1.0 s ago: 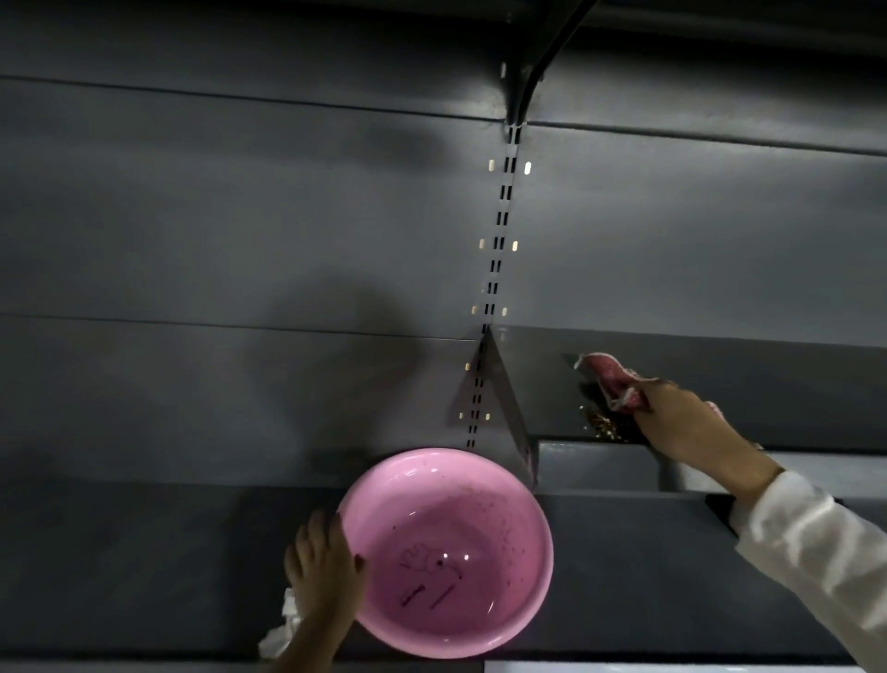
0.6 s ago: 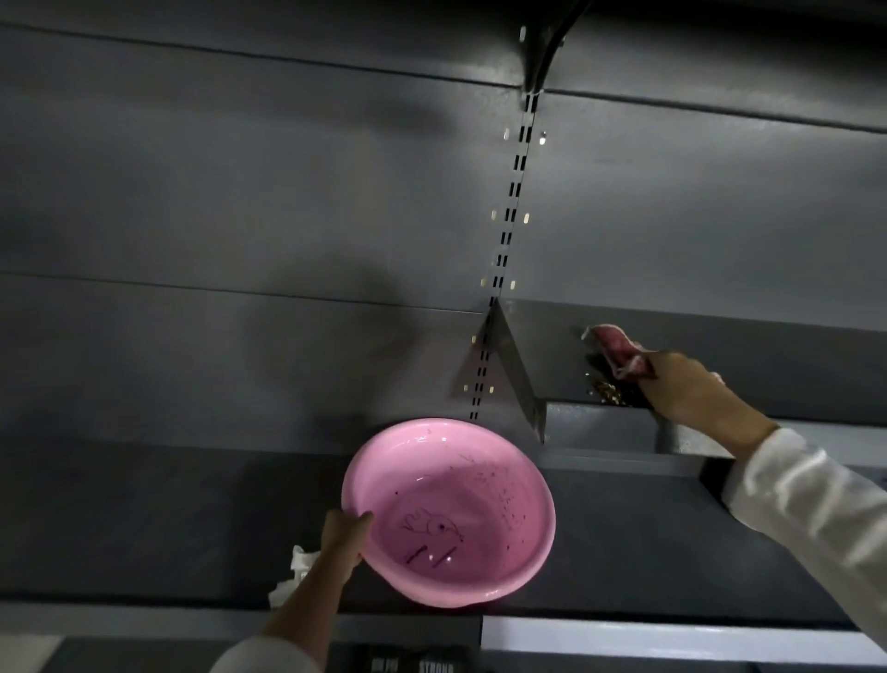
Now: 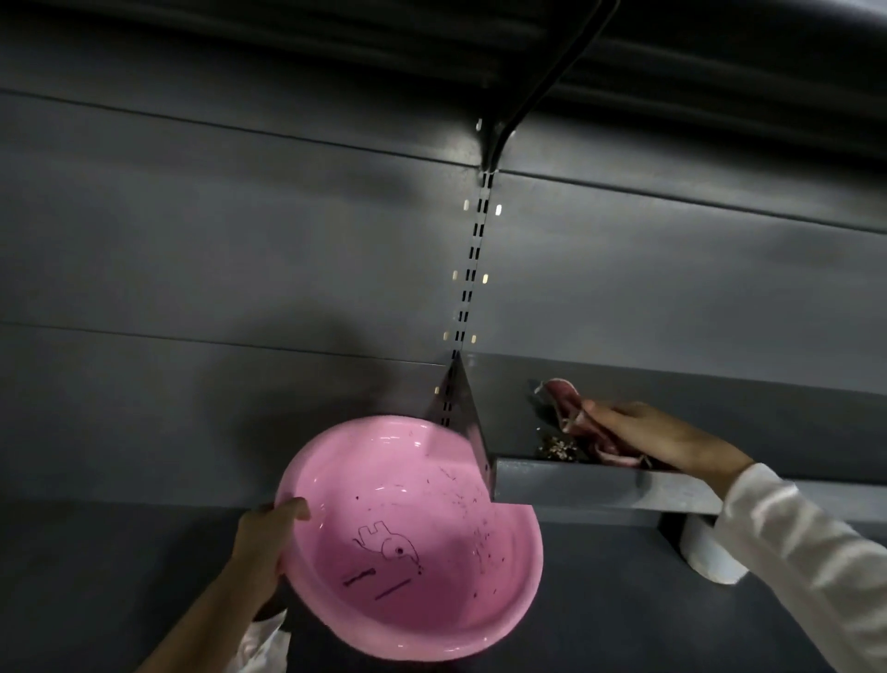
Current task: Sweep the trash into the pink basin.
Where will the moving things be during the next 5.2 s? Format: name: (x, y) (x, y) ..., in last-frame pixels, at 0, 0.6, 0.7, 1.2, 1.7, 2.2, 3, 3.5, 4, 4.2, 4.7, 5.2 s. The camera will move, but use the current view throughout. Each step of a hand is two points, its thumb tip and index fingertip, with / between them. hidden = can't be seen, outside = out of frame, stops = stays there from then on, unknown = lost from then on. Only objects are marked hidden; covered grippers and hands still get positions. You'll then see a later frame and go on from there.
pink plastic basin: (409, 538) (444, 537) (449, 537) (459, 533) (465, 531) (464, 529) (468, 524) (469, 512) (476, 519) (467, 520) (471, 539) (432, 549)
reddish-pink cloth: (582, 423) (509, 416) (489, 416) (454, 408) (538, 412) (427, 412) (427, 449) (566, 376) (466, 424) (573, 375) (455, 430) (347, 469)
pile of trash crumbs: (556, 448) (509, 448) (493, 450) (447, 531) (451, 540) (443, 535) (450, 532) (447, 529) (455, 534) (449, 535) (451, 550) (425, 563)
left hand: (310, 520)/(303, 519) (339, 511)/(333, 498) (345, 508)/(340, 492) (364, 494)/(358, 481) (366, 493)/(358, 481) (363, 488)/(361, 477) (373, 486)/(372, 477) (371, 493)/(359, 487) (375, 490)/(368, 487) (363, 497)/(364, 494) (366, 509)/(369, 511) (333, 524)/(336, 529)
right hand: (576, 405)/(559, 414) (517, 423)/(507, 412) (496, 420)/(486, 411) (464, 406)/(457, 398) (541, 422)/(545, 414) (445, 410)/(446, 400) (449, 438)/(432, 436) (563, 379)/(565, 377) (486, 409)/(447, 404) (572, 364)/(556, 370) (475, 438)/(462, 431) (388, 464)/(372, 465)

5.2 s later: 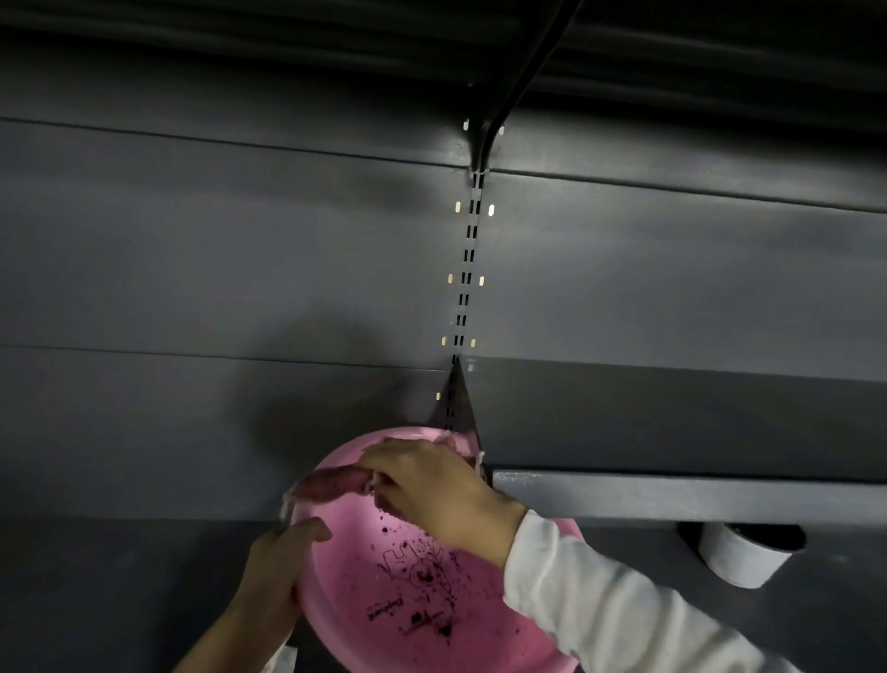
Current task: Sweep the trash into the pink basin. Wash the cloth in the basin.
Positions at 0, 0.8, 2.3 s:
pink plastic basin: (432, 562) (366, 601) (364, 604)
reddish-pink cloth: (340, 483) (381, 575) (360, 617)
pile of trash crumbs: (425, 577) (348, 614) hidden
left hand: (331, 538)/(333, 544) (272, 606)/(276, 598) (321, 595)/(329, 578)
right hand: (382, 476)/(366, 478) (386, 566)/(377, 558) (381, 608)/(372, 599)

